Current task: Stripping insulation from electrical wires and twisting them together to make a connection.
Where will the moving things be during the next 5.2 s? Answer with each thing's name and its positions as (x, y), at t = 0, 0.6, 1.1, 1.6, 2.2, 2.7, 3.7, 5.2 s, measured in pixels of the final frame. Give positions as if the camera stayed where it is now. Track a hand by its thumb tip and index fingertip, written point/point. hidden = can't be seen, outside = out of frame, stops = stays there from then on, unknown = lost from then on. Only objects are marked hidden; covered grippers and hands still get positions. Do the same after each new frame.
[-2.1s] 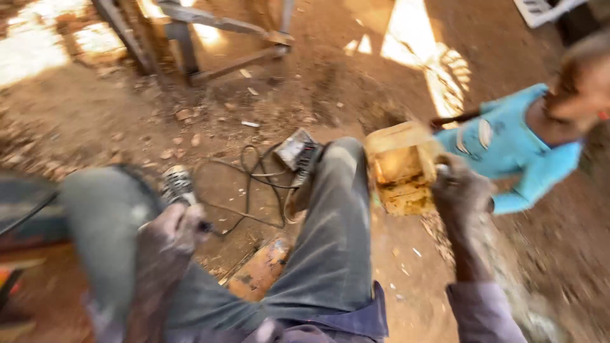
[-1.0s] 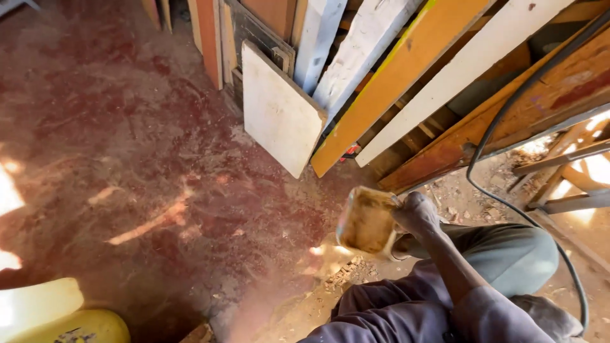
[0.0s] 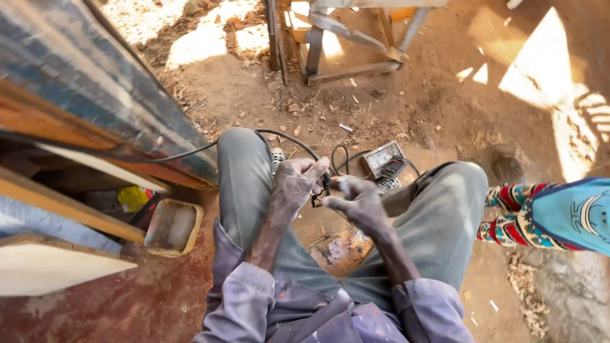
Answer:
black electrical cable: (286, 136) (306, 140) (298, 146) (295, 150) (298, 155) (306, 151) (303, 151) (314, 151)
small silver-blue hand tool: (341, 186) (355, 187) (351, 196) (349, 193) (349, 188) (362, 200) (358, 203) (365, 186)
left hand: (330, 159)/(326, 180) (334, 182)/(332, 170) (318, 192)/(322, 185) (316, 194)/(320, 194) (318, 200)/(321, 197) (328, 190)/(319, 176) (330, 181)/(326, 193) (345, 180)/(347, 188)
right hand: (326, 202)/(338, 200) (334, 196)/(337, 187) (333, 197)/(340, 210) (340, 188)/(345, 198) (337, 190)/(343, 201) (335, 197)/(351, 209) (341, 209)/(350, 226) (344, 194)/(352, 203)

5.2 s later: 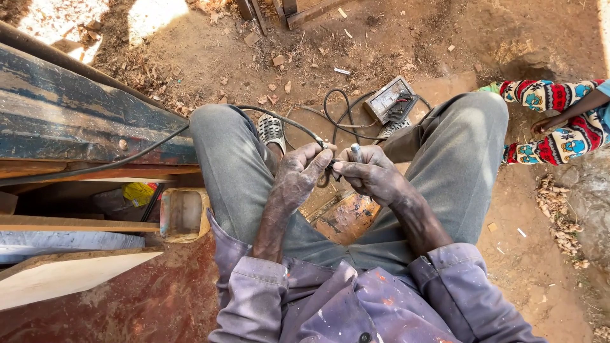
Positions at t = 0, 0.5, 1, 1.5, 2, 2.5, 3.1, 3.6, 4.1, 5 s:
black electrical cable: (291, 122) (290, 126) (289, 128) (287, 125) (289, 125) (281, 122) stops
small silver-blue hand tool: (356, 152) (350, 163) (344, 165) (350, 161) (354, 159) (355, 165) (348, 154) (350, 150) (352, 146) (354, 138)
left hand: (332, 150)/(336, 157) (328, 156)/(328, 168) (322, 155)/(326, 162) (319, 156)/(328, 155) (318, 151)/(327, 152) (310, 144)/(318, 147) (315, 148)/(314, 162) (313, 154)/(314, 164) (316, 157)/(316, 165) (320, 156)/(318, 170)
right hand: (334, 165)/(344, 175) (334, 170)/(353, 179) (331, 160)/(344, 172) (335, 159)/(346, 170) (337, 160)/(340, 168) (328, 162)/(333, 180) (323, 159)/(331, 170) (327, 155)/(330, 161) (328, 153)/(330, 152) (333, 149)/(333, 147)

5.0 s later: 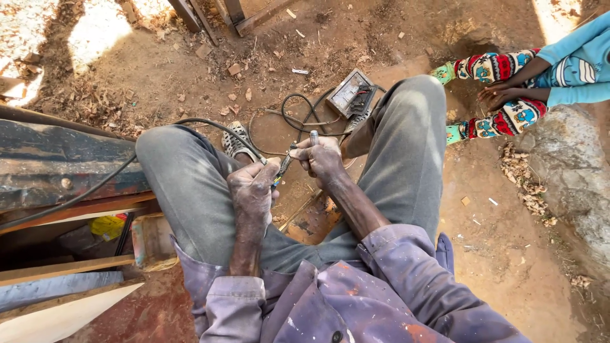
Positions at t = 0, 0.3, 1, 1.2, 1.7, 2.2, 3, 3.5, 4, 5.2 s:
black electrical cable: (236, 136) (227, 136) (202, 110) (208, 98) (221, 112) (200, 124) (184, 116) (194, 117) (187, 118) (214, 98)
small silver-blue hand tool: (314, 138) (316, 138) (320, 141) (313, 143) (302, 133) (313, 135) (282, 153) (270, 165) (299, 127) (305, 150)
left hand: (278, 162)/(278, 177) (261, 150)/(265, 160) (247, 152)/(255, 159) (253, 148)/(264, 152) (257, 151)/(267, 156) (252, 154)/(246, 157) (243, 161)/(240, 154) (253, 163)/(250, 154) (238, 156)/(236, 150) (266, 158)/(263, 148)
right hand: (294, 152)/(294, 150) (291, 151)/(292, 148) (291, 151)/(294, 147) (288, 154)/(290, 153) (280, 145)/(281, 144) (286, 146)/(287, 142) (261, 171)/(253, 164) (246, 182)/(252, 187) (277, 144)/(271, 138) (292, 145)/(295, 156)

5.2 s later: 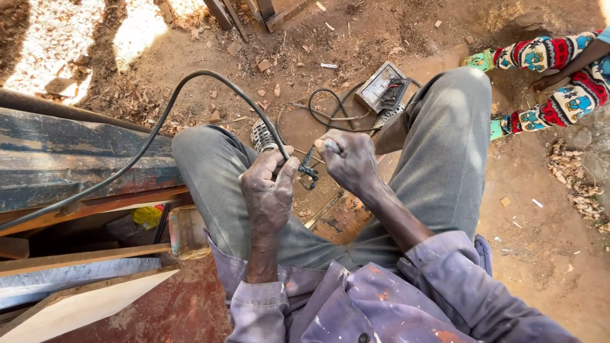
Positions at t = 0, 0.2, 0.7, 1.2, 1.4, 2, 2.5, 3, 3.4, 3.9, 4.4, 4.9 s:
black electrical cable: (243, 95) (234, 108) (239, 101) (227, 113) (231, 120) (231, 123) (244, 115) (250, 108) (279, 141) (277, 127) (258, 109) (258, 108)
small silver-blue hand tool: (333, 147) (330, 139) (325, 158) (320, 180) (314, 180) (327, 169) (327, 160) (331, 130) (327, 134) (349, 117) (346, 180) (330, 184)
left hand: (293, 155)/(291, 146) (293, 157)/(290, 148) (293, 154)/(293, 148) (278, 149)/(275, 145) (281, 149)/(279, 148) (282, 151)/(279, 148) (294, 154)/(288, 151) (306, 158)/(307, 153) (296, 166)/(304, 162) (306, 151)/(307, 153) (304, 143)/(304, 152) (300, 141)/(301, 157)
right hand: (319, 143)/(322, 154) (309, 145)/(308, 150) (295, 190)/(300, 195) (294, 175)/(301, 182) (286, 187)/(290, 197) (301, 174)/(308, 186) (322, 159)/(325, 165) (328, 143)/(328, 145) (314, 148)/(311, 141) (336, 124)/(351, 134) (317, 179)/(320, 179) (311, 180)/(314, 191)

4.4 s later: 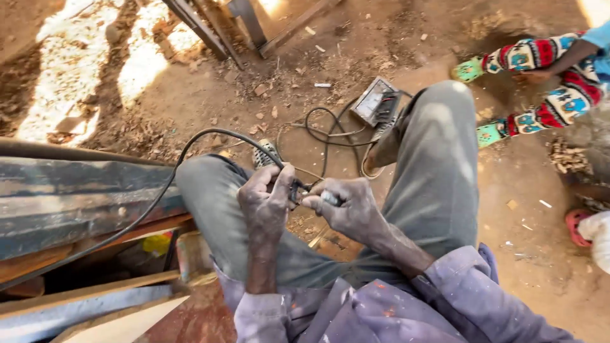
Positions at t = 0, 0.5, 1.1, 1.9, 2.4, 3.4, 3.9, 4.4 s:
black electrical cable: (243, 138) (243, 137) (252, 142) (255, 135) (241, 155) (239, 159) (241, 157) (238, 150)
small silver-blue hand tool: (330, 198) (316, 203) (334, 144) (332, 153) (331, 159) (312, 221) (315, 212) (344, 180)
left hand: (288, 166)/(290, 175) (284, 165)/(287, 179) (303, 172)/(310, 181) (303, 178)/(305, 192) (276, 171)/(285, 192) (275, 168)/(283, 181) (273, 169)/(279, 184) (280, 173)/(284, 182)
right hand: (302, 199)/(305, 199) (298, 200)/(301, 211) (328, 151)/(332, 163) (304, 207)/(303, 212) (305, 174)/(308, 178) (306, 213)/(302, 198) (295, 213)/(294, 225) (323, 182)/(327, 197)

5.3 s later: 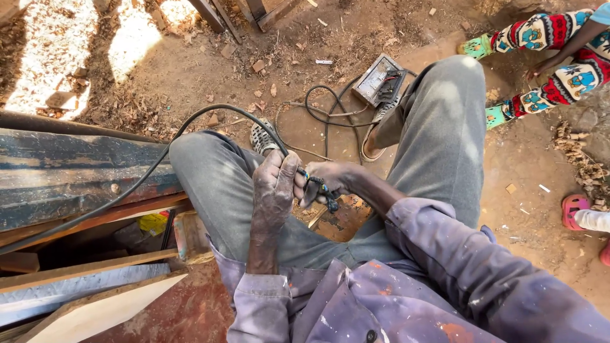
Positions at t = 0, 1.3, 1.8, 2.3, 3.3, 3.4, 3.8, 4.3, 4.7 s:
black electrical cable: (250, 116) (229, 124) (237, 114) (246, 115) (237, 131) (235, 135) (235, 133) (236, 131) (226, 127)
small silver-blue hand tool: hidden (303, 182) (332, 137) (322, 151) (310, 156) (327, 135) (319, 189) stops
left hand: (290, 153)/(300, 169) (261, 135)/(272, 152) (275, 145)/(287, 165) (287, 150)/(297, 167) (267, 153)/(281, 166) (264, 153)/(280, 167) (265, 154)/(278, 168) (265, 149)/(273, 167) (249, 151)/(258, 146)
right hand: (300, 194)/(293, 190) (282, 182)/(283, 190) (310, 146)/(310, 157) (317, 166)/(318, 174) (301, 181)/(301, 186) (309, 158)/(308, 157) (295, 190)/(310, 201) (301, 214)/(305, 197) (298, 193)/(308, 202)

